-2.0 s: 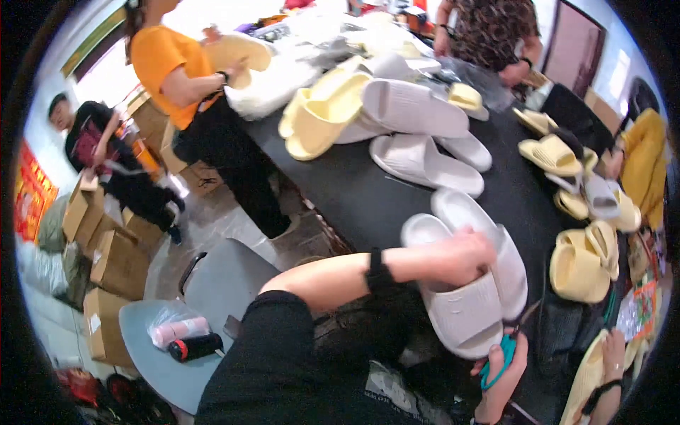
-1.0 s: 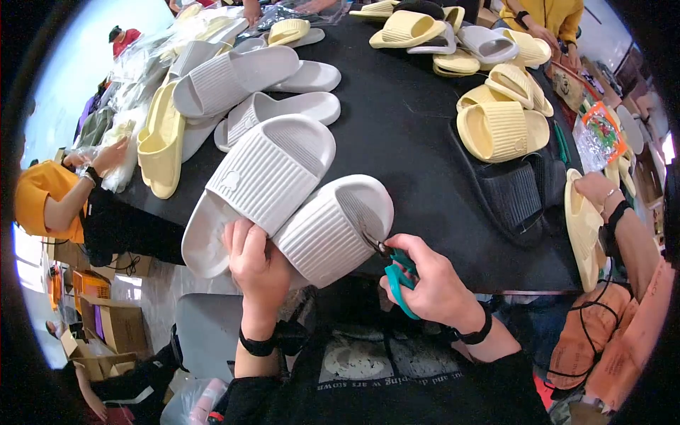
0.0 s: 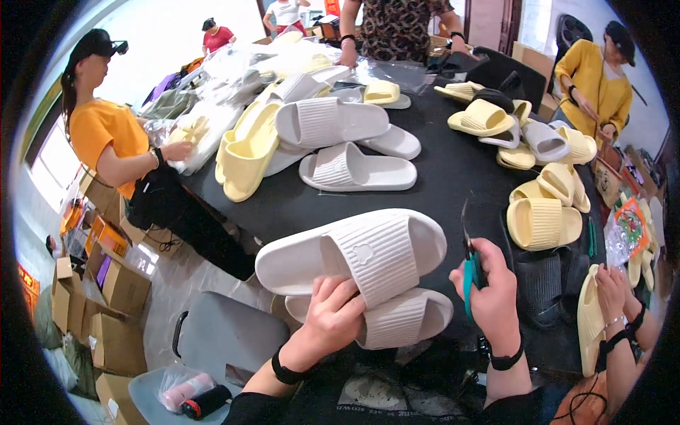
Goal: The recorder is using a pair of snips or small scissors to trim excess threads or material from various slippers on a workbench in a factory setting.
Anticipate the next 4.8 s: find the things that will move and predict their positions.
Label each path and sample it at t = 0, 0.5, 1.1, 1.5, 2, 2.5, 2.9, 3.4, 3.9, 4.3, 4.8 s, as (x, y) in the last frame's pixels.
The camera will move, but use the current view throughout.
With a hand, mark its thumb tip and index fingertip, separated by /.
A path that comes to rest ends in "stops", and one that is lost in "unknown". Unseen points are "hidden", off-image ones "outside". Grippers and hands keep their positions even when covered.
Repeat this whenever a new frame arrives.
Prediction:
teal-handled scissors: (470, 266) (499, 238) (499, 239) (508, 234) (503, 230) (490, 245) (480, 247) (479, 250) (478, 260) (493, 248) (511, 238)
light grey slipper: (353, 253) (404, 207) (435, 204) (432, 211) (436, 223) (422, 248) (416, 251) (415, 249) (404, 269) (425, 267) (453, 254)
light grey slipper: (377, 317) (397, 279) (400, 254) (366, 257) (343, 244) (346, 255) (350, 256) (341, 248) (323, 282) (346, 297) (395, 296)
left hand: (356, 307)/(368, 296) (375, 249)/(402, 236) (383, 266)/(384, 245) (328, 242)/(336, 233) (320, 274)/(314, 234) (311, 288)/(317, 231) (321, 289)/(334, 235) (296, 256)/(291, 236) (286, 272)/(293, 255) (304, 304)/(310, 280) (339, 323)/(344, 293)
right hand: (453, 274)/(472, 245) (485, 235)/(493, 220) (495, 229)/(492, 220) (502, 228)/(496, 216) (496, 229)/(498, 218) (479, 246)/(478, 232) (467, 250)/(466, 239) (469, 249)/(464, 241) (466, 261)/(458, 242) (485, 251)/(469, 236) (506, 221)/(488, 217)

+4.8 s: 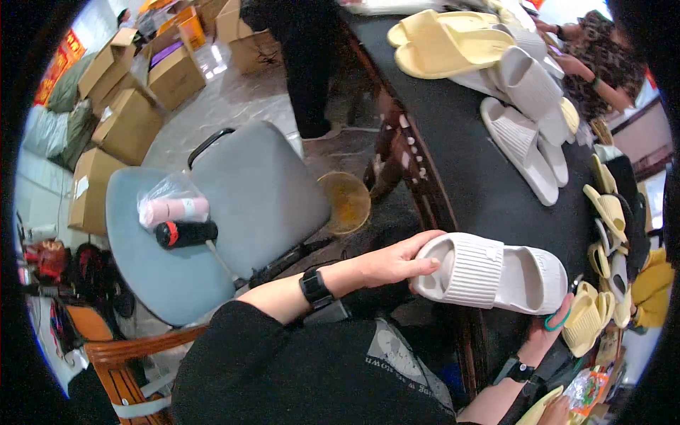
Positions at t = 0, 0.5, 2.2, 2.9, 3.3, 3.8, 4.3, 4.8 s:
teal-handled scissors: (561, 308) (551, 294) (562, 313) (551, 312) (550, 308) (550, 300) stops
light grey slipper: (526, 279) (520, 270) (621, 269) stops
light grey slipper: (467, 271) (466, 260) (606, 275) stops
left hand: (440, 264)/(446, 236) (423, 243)/(433, 219) (505, 193)/(506, 188) (450, 165)/(455, 167) (450, 163)/(457, 164) (374, 279)/(388, 261) (371, 277)/(374, 269) (374, 280)/(377, 275)
right hand: (571, 294)/(561, 278) (558, 283)/(550, 276) (578, 313)/(567, 293) (568, 309)/(559, 286) (567, 304)/(559, 282) (569, 294)/(559, 276) (565, 286)/(557, 274) (565, 287)/(556, 275)

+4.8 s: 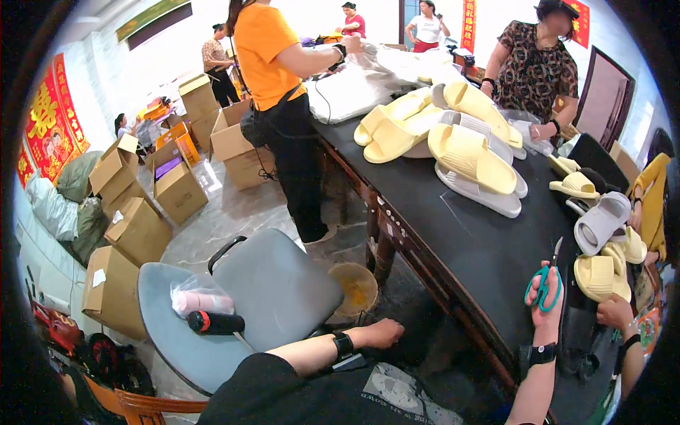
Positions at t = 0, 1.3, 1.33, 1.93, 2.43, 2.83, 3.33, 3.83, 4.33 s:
teal-handled scissors: (547, 282) (524, 285) (524, 285) (523, 285) (543, 280) (567, 282) (523, 283) (525, 283) (531, 278)
yellow ribbed slipper: (472, 158) (472, 158) (472, 158) (468, 164) (528, 138) (531, 215) stops
yellow ribbed slipper: (480, 109) (480, 109) (480, 109) (480, 109) (535, 162) (543, 247) stops
left hand: (394, 341)/(395, 336) (392, 344)/(393, 342) (396, 343)/(397, 340) (436, 130)/(450, 127) (520, 110)/(512, 111) (523, 245)/(515, 246) (506, 226)/(503, 231) (516, 233)/(513, 239) (460, 249)/(459, 253)
right hand: (555, 265)/(544, 263) (519, 280)/(516, 276) (518, 280)/(515, 276) (518, 281)/(514, 277) (541, 272)/(537, 266) (566, 278)/(565, 266) (522, 285)/(509, 276) (524, 279)/(509, 281) (533, 274)/(517, 273)

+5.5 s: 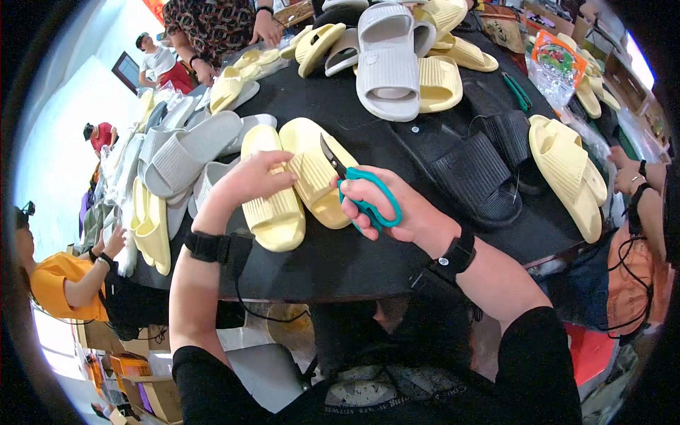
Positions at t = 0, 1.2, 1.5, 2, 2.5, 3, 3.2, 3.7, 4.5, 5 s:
teal-handled scissors: (356, 186) (339, 220) (337, 216) (357, 186) (371, 176) (382, 163) (373, 167) (377, 178) (364, 182) (348, 205)
yellow ribbed slipper: (270, 191) (218, 185) (240, 194) (256, 188) (281, 192) (302, 200) (297, 204) (299, 217) (272, 195) (281, 97)
yellow ribbed slipper: (317, 172) (278, 213) (286, 244) (281, 257) (264, 286) (229, 254) (226, 252) (222, 258) (225, 248) (244, 161)
left hand: (294, 177)/(291, 166) (243, 242)/(225, 208) (254, 260)/(238, 227) (260, 258)/(252, 232) (248, 279)/(243, 240) (230, 284)/(237, 274) (221, 270)/(214, 242) (219, 267)/(202, 247) (193, 261)/(200, 241) (210, 196)/(214, 172)
right hand: (344, 184)/(334, 186) (333, 236)/(335, 209) (331, 235)/(332, 200) (335, 204)/(351, 167) (350, 185)/(358, 160) (365, 169)/(363, 157) (355, 174)/(357, 163) (361, 189)/(360, 175) (346, 176)/(340, 179) (339, 218)/(322, 206)

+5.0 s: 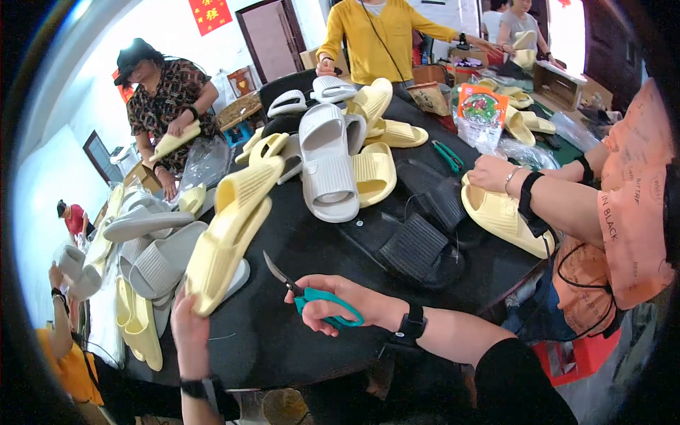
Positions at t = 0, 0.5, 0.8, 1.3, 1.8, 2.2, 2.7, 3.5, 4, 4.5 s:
teal-handled scissors: (310, 299) (317, 298) (326, 288) (324, 287) (326, 288) (331, 308) (227, 385) (236, 397) stops
yellow ribbed slipper: (242, 204) (306, 122) (314, 110) (291, 145) stops
yellow ribbed slipper: (218, 266) (309, 183) (331, 149) (304, 209) stops
left hand: (192, 297)/(193, 275) (306, 207)/(300, 201) (320, 170)/(319, 158) (311, 201)/(306, 184) (207, 260)/(202, 247) (205, 408)/(198, 402) outside outside outside outside
right hand: (304, 310)/(290, 301) (317, 307)/(299, 299) (328, 298)/(308, 291) (327, 292)/(308, 284) (326, 290)/(309, 283) (316, 301)/(308, 294) (220, 391)/(225, 384) (222, 398)/(231, 402) (222, 398)/(231, 404) (235, 405)/(243, 402)

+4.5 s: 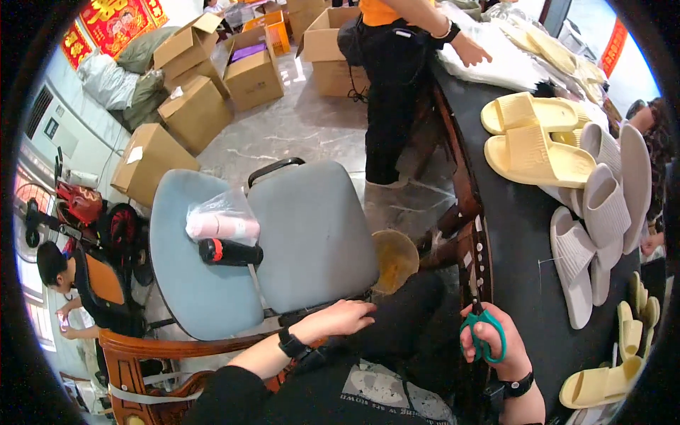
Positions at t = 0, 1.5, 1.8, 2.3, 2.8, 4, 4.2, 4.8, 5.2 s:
teal-handled scissors: (480, 322) (558, 403) (561, 412) outside (555, 413) (556, 411) (555, 412) (548, 415) (542, 424)
light grey slipper: (606, 212) (605, 223) (632, 226) (627, 338) (512, 378) (524, 384) stops
light grey slipper: (572, 266) (572, 266) (572, 266) (572, 266) (572, 266) (572, 266) (572, 266) (583, 370) (585, 393)
light grey slipper: (600, 278) (600, 278) (600, 278) (600, 278) (600, 278) (600, 278) (604, 250) (598, 312) (601, 323)
light grey slipper: hidden hidden (582, 201) (575, 239) (560, 288) stops
left hand: (372, 319)/(373, 308) (599, 206)/(600, 184) (623, 179)/(625, 156) (635, 294)/(644, 274) (512, 351)/(531, 330) (589, 263)/(589, 256) (592, 266)/(591, 257) (602, 349)/(589, 353) (608, 367)/(599, 367)
right hand: (475, 324)/(466, 314) (565, 399)/(562, 387) (568, 410)/(567, 395) outside/(571, 416) (555, 413)/(564, 396) (561, 410)/(562, 396) (560, 409)/(562, 397) (549, 422)/(553, 392) outside/(542, 407)

